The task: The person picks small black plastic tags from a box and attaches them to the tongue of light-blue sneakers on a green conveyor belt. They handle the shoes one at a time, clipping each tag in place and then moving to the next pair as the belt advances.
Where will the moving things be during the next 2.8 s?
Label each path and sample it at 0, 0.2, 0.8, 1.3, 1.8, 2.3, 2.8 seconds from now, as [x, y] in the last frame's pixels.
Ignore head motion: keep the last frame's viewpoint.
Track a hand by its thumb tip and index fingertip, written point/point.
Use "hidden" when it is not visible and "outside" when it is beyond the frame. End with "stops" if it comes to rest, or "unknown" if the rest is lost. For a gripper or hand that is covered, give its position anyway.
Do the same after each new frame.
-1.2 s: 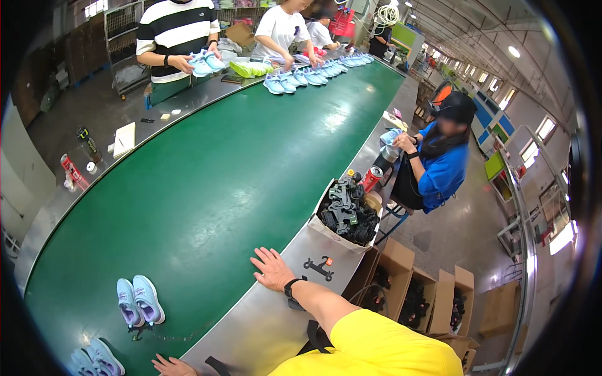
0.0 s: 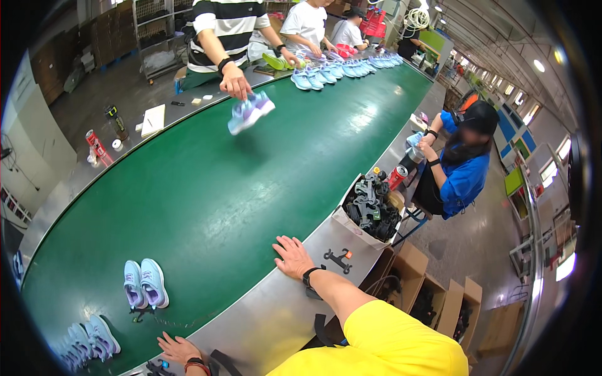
right hand: [277, 260]/[275, 245] [276, 259]/[275, 244] [279, 258]/[276, 245] [279, 256]/[276, 242] [287, 248]/[283, 236] [286, 252]/[283, 240] [282, 263]/[280, 247]

